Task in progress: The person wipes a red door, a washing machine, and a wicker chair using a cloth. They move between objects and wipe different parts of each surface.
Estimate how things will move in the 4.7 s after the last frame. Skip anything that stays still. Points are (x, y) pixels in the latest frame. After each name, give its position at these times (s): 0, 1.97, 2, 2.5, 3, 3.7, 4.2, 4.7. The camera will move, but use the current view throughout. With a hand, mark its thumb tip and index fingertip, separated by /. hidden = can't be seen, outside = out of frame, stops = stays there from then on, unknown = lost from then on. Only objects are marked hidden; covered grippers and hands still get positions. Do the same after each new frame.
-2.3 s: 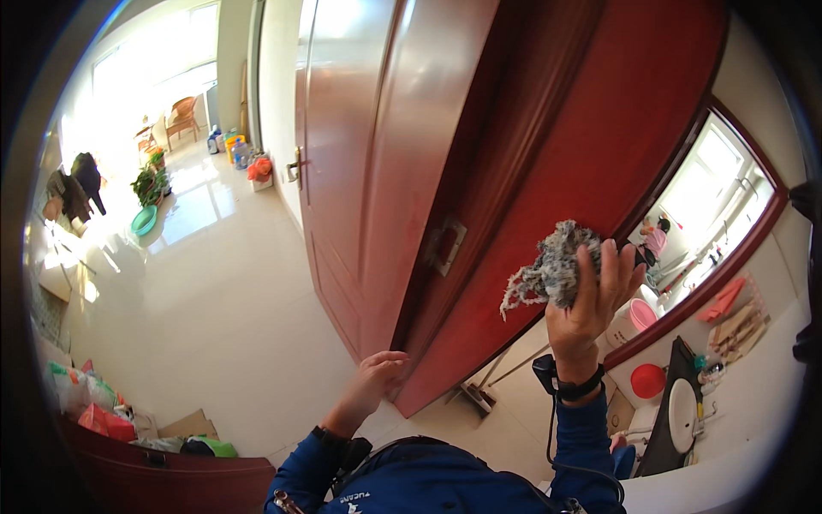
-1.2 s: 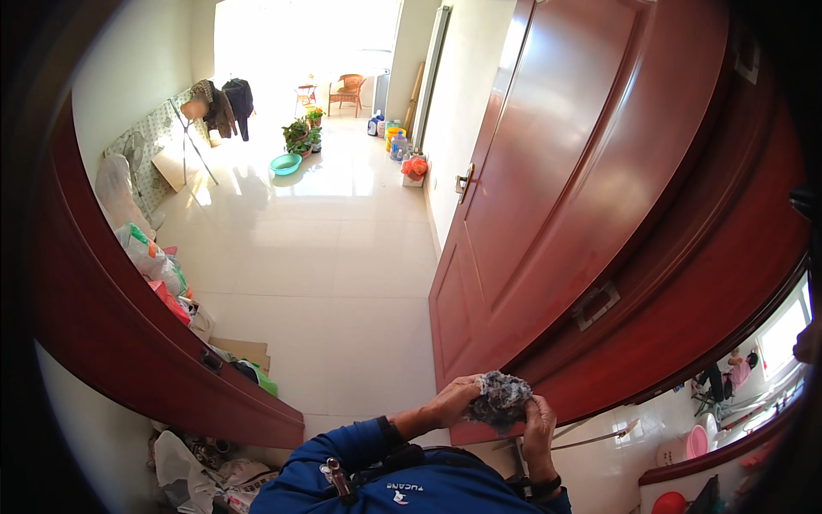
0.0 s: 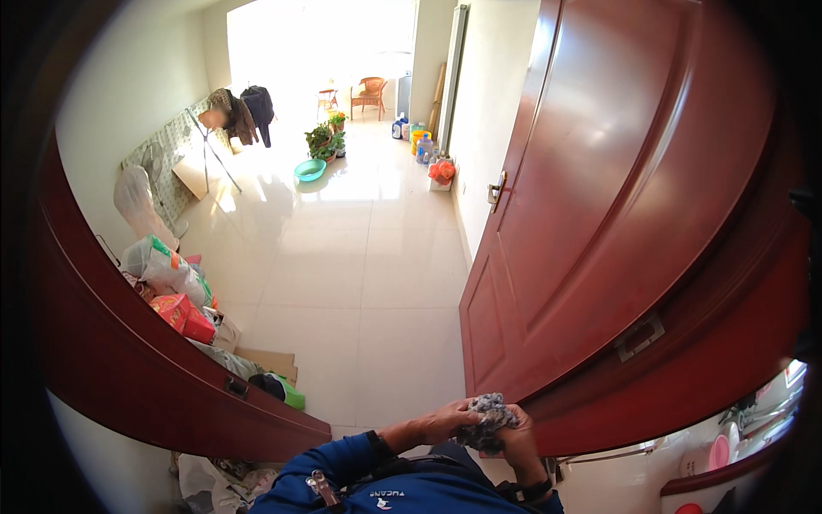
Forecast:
gray and white shaggy cloth: (487, 421) (694, 216) (692, 219) (670, 137) (615, 115) (645, 82) outside (553, 24)
left hand: (484, 415)/(499, 407) (462, 257)/(470, 260) (462, 257)/(469, 262) (435, 261)/(442, 263) (403, 245)/(405, 251) (388, 243)/(389, 248) (431, 215)/(432, 220) (438, 213)/(440, 219)
right hand: (489, 424)/(491, 411) (669, 233)/(692, 216) (674, 231)/(697, 215) (666, 151)/(674, 130) (620, 128)/(619, 107) (650, 93)/(655, 71) outside (559, 25)/(552, 9)

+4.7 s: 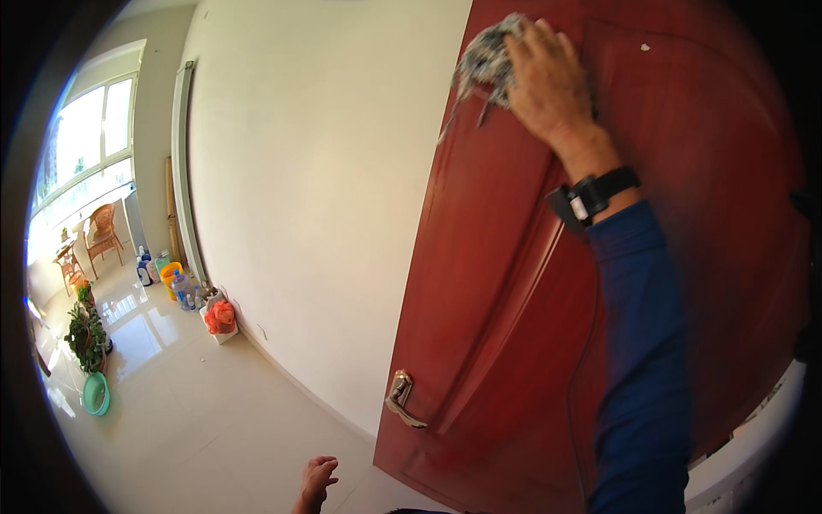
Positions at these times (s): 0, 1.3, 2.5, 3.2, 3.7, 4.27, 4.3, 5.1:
gray and white shaggy cloth: (496, 62) (444, 377) (427, 409) (490, 475) (417, 444) (401, 440) (401, 439) (454, 474)
left hand: (336, 462)/(336, 461) (284, 452)/(287, 451) (278, 462)/(279, 460) (276, 451)/(277, 448) (260, 457)/(260, 455) (274, 450)/(275, 448) (276, 449)/(276, 447) (313, 443)/(314, 442)
right hand: (510, 66)/(510, 28) (447, 384)/(447, 375) (433, 415)/(436, 415) (491, 465)/(500, 467) (427, 441)/(430, 439) (412, 434)/(416, 433) (409, 430)/(415, 429) (450, 470)/(452, 463)

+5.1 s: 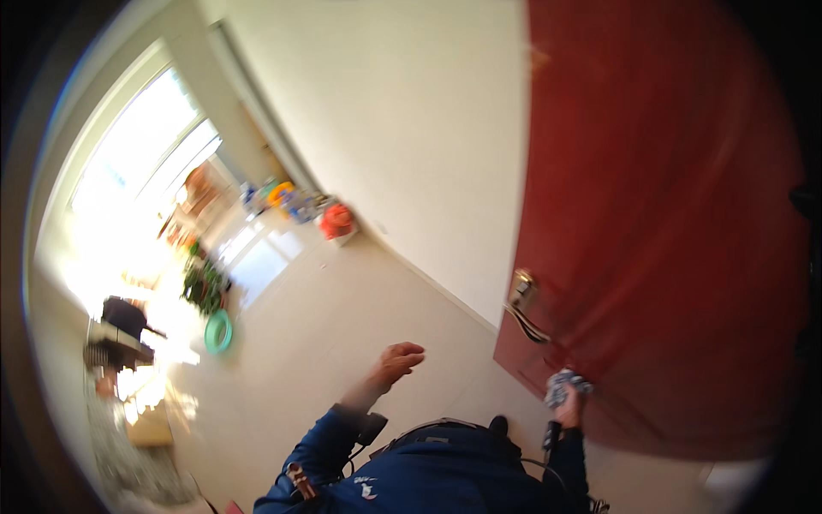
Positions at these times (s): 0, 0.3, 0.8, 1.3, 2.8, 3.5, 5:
gray and white shaggy cloth: (566, 388) (456, 359) (433, 387) (387, 348) (284, 269) (264, 244) (233, 204)
left hand: (421, 355)/(423, 351) (427, 364)/(420, 349) (419, 385)/(425, 380) (374, 353)/(374, 334) (282, 269)/(281, 268) (259, 249)/(264, 250) (214, 247)/(217, 247)
right hand: (564, 382)/(568, 374) (463, 361)/(455, 351) (434, 377)/(427, 377) (409, 344)/(404, 329) (292, 271)/(288, 271) (265, 236)/(264, 236) (235, 192)/(229, 201)

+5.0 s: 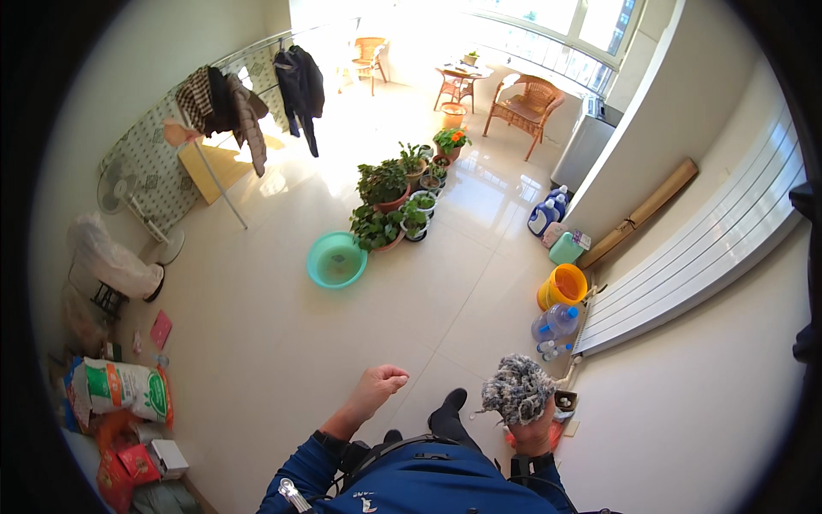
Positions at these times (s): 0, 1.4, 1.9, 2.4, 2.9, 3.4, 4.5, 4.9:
gray and white shaggy cloth: (518, 389) (561, 188) (574, 152) (577, 129) (595, 120) (615, 130) stops
left hand: (404, 377)/(408, 379) (490, 126)/(492, 126) (508, 105)/(510, 106) (523, 95)/(523, 98) (540, 98)/(537, 102) (548, 112)/(549, 112) (552, 123)/(555, 125) (556, 122)/(559, 127)
right hand: (549, 379)/(524, 366) (575, 185)/(567, 179) (586, 152)/(580, 146) (590, 130)/(583, 126) (605, 122)/(601, 119) (612, 128)/(619, 131) stops

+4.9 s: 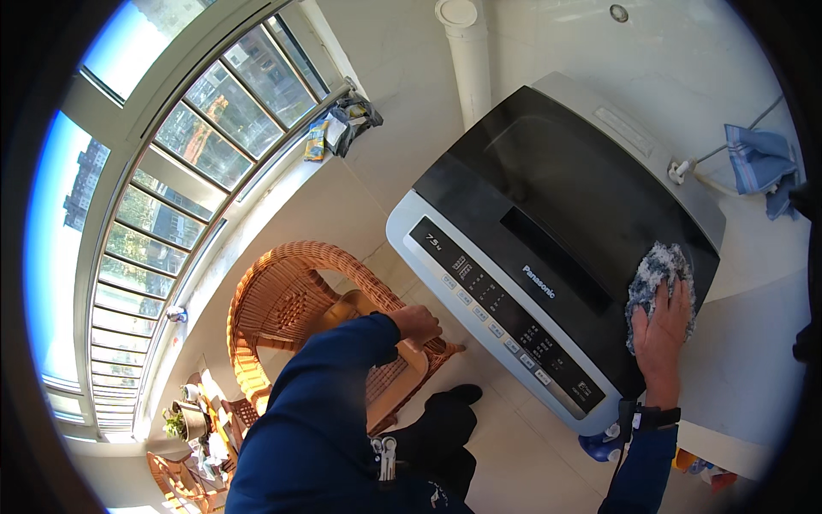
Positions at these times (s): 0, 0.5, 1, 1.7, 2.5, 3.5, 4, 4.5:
gray and white shaggy cloth: (660, 290) (658, 292) (656, 314) (543, 304) (665, 342) (648, 230) (664, 296) (542, 199)
left hand: (418, 347)/(430, 334) (414, 344)/(423, 326) (419, 345)/(435, 331) (417, 349)/(435, 349) stops
right hand: (641, 309)/(664, 281) (634, 294)/(662, 268) (635, 316)/(669, 299) (506, 308)/(552, 295) (654, 348)/(681, 350) (641, 234)/(666, 223) (648, 291)/(675, 288) (539, 232)/(552, 197)

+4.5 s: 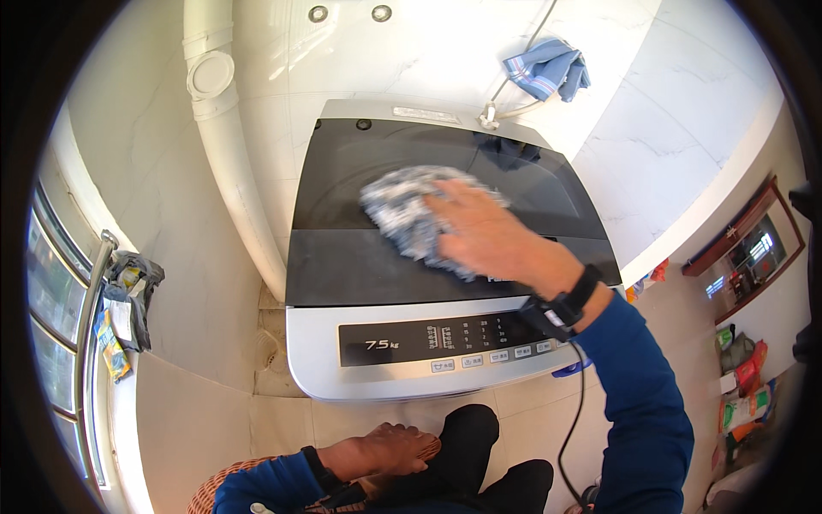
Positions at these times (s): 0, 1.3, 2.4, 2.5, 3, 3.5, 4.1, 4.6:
gray and white shaggy cloth: (421, 216) (559, 228) (597, 277) (588, 264) (468, 153) (318, 214) (575, 267) (519, 335)
right hand: (443, 249)/(428, 207) (564, 244)/(565, 216) (599, 298)/(601, 276) (591, 276)/(589, 258) (464, 149)/(468, 151) (308, 248)/(298, 227) (584, 287)/(584, 263) (517, 371)/(533, 346)

